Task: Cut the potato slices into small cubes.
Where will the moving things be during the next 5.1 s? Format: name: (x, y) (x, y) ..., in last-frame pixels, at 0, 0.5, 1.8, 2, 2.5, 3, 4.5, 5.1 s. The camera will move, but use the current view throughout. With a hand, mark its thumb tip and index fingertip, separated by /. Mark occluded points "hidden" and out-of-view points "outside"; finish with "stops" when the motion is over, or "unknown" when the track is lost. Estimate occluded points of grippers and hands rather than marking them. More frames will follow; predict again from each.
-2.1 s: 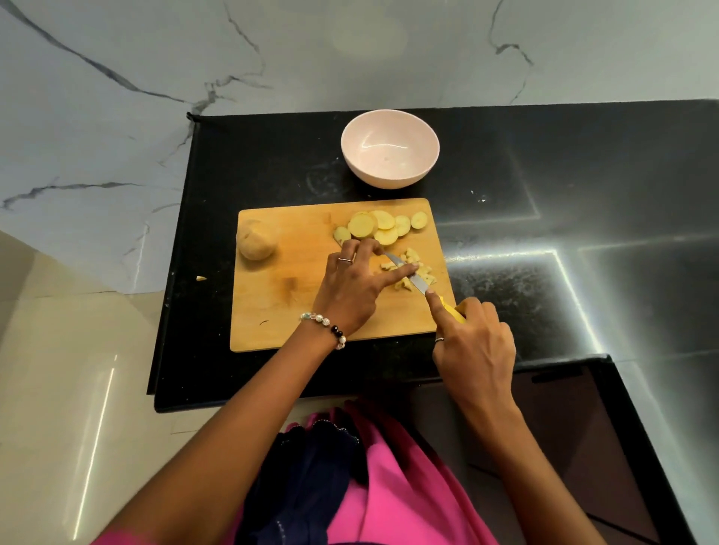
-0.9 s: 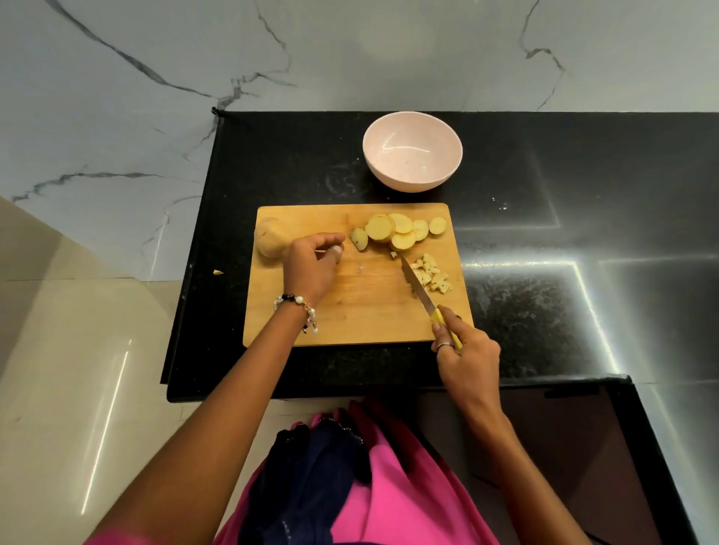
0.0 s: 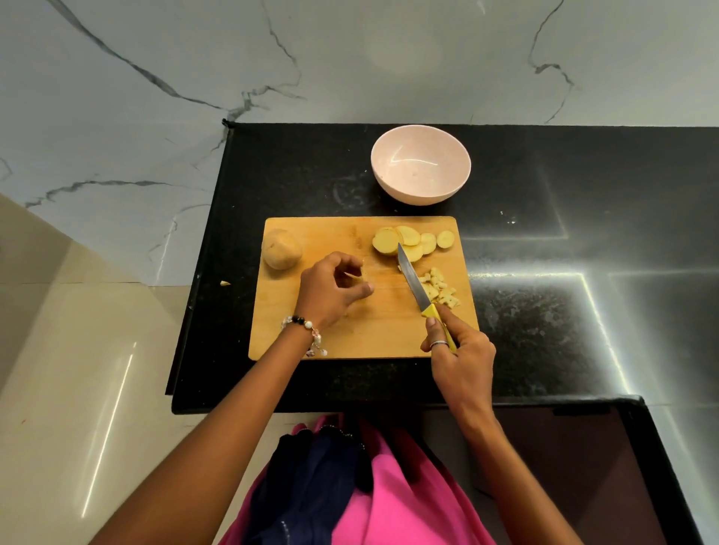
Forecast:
yellow-handled knife: (427, 305) (379, 325) (366, 322) (360, 309) (364, 326) (356, 312) stops
small potato end slice with skin: (353, 278) (347, 294) (346, 297) (347, 299) (347, 299) (350, 300) stops
left hand: (374, 287)/(361, 266) (354, 300)/(348, 277) (349, 300)/(341, 279) (350, 296)/(342, 280) (349, 299)/(339, 283) (348, 296)/(339, 286) (350, 302)/(342, 287) (351, 302)/(345, 291)
right hand: (430, 317)/(437, 296) (381, 346)/(388, 315) (379, 357)/(379, 308) (369, 342)/(372, 294) (376, 361)/(376, 310) (366, 366)/(369, 318) (371, 361)/(372, 313) (372, 370)/(373, 318)

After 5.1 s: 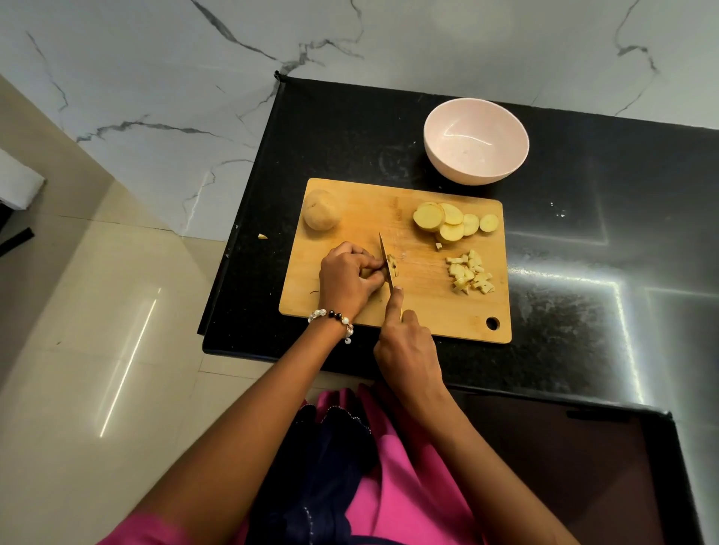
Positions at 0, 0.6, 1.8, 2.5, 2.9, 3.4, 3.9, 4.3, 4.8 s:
yellow-handled knife: (392, 287) (420, 292) (418, 291) (410, 296) (409, 288) (407, 303) (401, 286) (396, 291) (386, 298)
left hand: (385, 272)/(380, 260) (396, 279)/(380, 245) (399, 266)/(390, 248) (400, 264)/(392, 252) (393, 264)/(388, 249) (395, 263)/(389, 251) (387, 263)/(382, 252) (388, 263)/(382, 254) (357, 248)/(361, 241)
right hand: (398, 340)/(405, 291) (421, 322)/(426, 288) (420, 317)/(427, 283) (414, 370)/(421, 317) (412, 317)/(419, 274) (411, 382)/(417, 325) (406, 316)/(413, 272) (400, 366)/(405, 312) (392, 332)/(400, 283)

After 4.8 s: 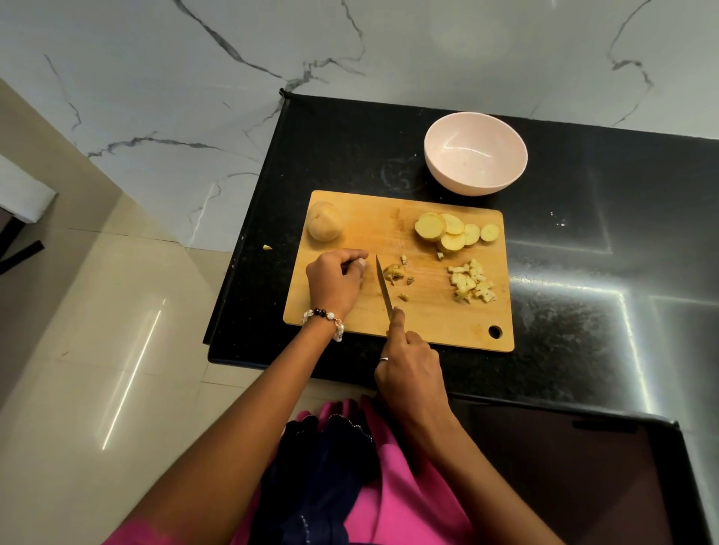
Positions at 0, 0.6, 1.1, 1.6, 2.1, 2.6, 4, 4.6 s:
yellow-handled knife: (389, 307) (447, 300) (408, 293) (452, 310) (461, 301) (472, 277) (405, 288) (407, 307)
round potato slice: (430, 226) (430, 226) (430, 226) (430, 226) (430, 226) (429, 227) (390, 264) (391, 265)
left hand: (360, 258)/(364, 251) (365, 257)/(370, 250) (371, 253)/(375, 246) (380, 253)/(387, 245) (423, 244)/(411, 214) (445, 241)/(424, 213) (398, 278)/(390, 241) (394, 280)/(389, 243)
right hand: (395, 341)/(402, 293) (444, 341)/(463, 297) (410, 318)/(422, 279) (452, 333)/(462, 303) (461, 326)/(471, 300) (473, 295)/(481, 270) (402, 339)/(414, 298) (403, 359)/(415, 321)

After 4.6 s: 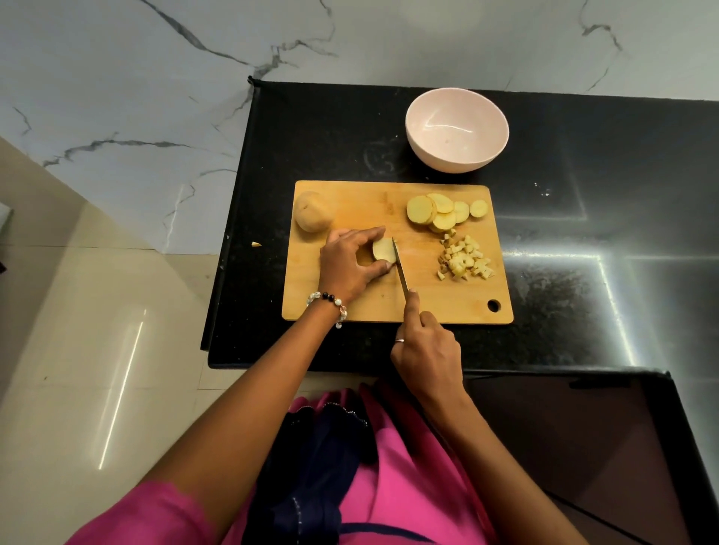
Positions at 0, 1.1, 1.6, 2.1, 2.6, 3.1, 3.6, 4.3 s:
yellow-handled knife: (406, 290) (397, 277) (396, 290) (393, 273) (394, 296) (384, 268) (400, 292) (425, 282)
left hand: (390, 264)/(381, 227) (386, 266)/(374, 220) (385, 261)/(372, 222) (381, 261)/(367, 217) (382, 258)/(367, 220) (378, 259)/(365, 222) (378, 260)/(362, 218) (391, 262)/(392, 234)
right hand: (407, 342)/(415, 303) (400, 307)/(408, 263) (400, 335)/(408, 285) (396, 301)/(403, 258) (396, 333)/(403, 285) (387, 296)/(394, 254) (402, 315)/(408, 274) (426, 304)/(433, 265)

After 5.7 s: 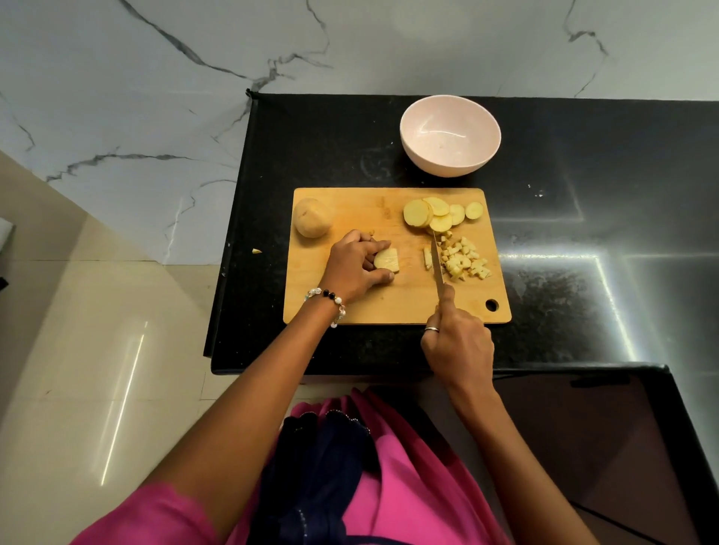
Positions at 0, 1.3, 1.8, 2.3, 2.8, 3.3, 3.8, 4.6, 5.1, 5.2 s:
yellow-handled knife: (439, 283) (435, 291) (402, 287) (398, 293) (435, 284) (397, 284) (397, 298) (396, 291) (387, 279) (387, 279)
left hand: (393, 275)/(386, 239) (389, 272)/(382, 241) (386, 269)/(381, 243) (386, 267)/(382, 243) (384, 269)/(379, 240) (380, 266)/(372, 232) stops
right hand: (442, 308)/(453, 271) (437, 312)/(449, 275) (402, 309)/(411, 271) (404, 358)/(412, 306) (437, 308)/(449, 271) (399, 307)/(408, 267) (403, 367)/(410, 317) (399, 311)/(406, 275) (389, 307)/(395, 262) (389, 312)/(395, 265)

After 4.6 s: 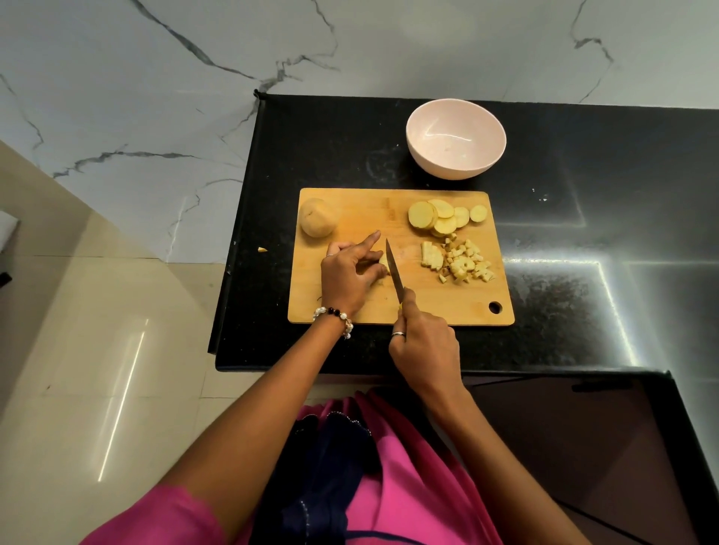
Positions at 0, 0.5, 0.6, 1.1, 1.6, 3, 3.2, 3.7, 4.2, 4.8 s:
yellow-handled knife: (400, 291) (391, 279) (391, 280) (427, 282) (396, 285) (417, 288) (432, 284) (458, 283) (448, 283) (451, 284)
round potato slice: (421, 215) (421, 215) (421, 215) (421, 215) (421, 215) (421, 215) (421, 215) (421, 213) (405, 220) (413, 213)
left hand: (385, 266)/(373, 230) (383, 266)/(374, 230) (383, 265)/(374, 230) (385, 265)/(373, 229) (382, 266)/(373, 230) (348, 244)/(353, 224) (376, 234)/(377, 215) (432, 224)/(413, 191) (416, 233)/(398, 200) (428, 228)/(405, 198)
right hand: (402, 312)/(410, 276) (392, 308)/(400, 263) (392, 312)/(399, 266) (428, 306)/(442, 266) (395, 309)/(406, 269) (417, 311)/(429, 272) (434, 312)/(444, 271) (462, 296)/(469, 274) (452, 297)/(457, 274) (454, 298)/(461, 276)

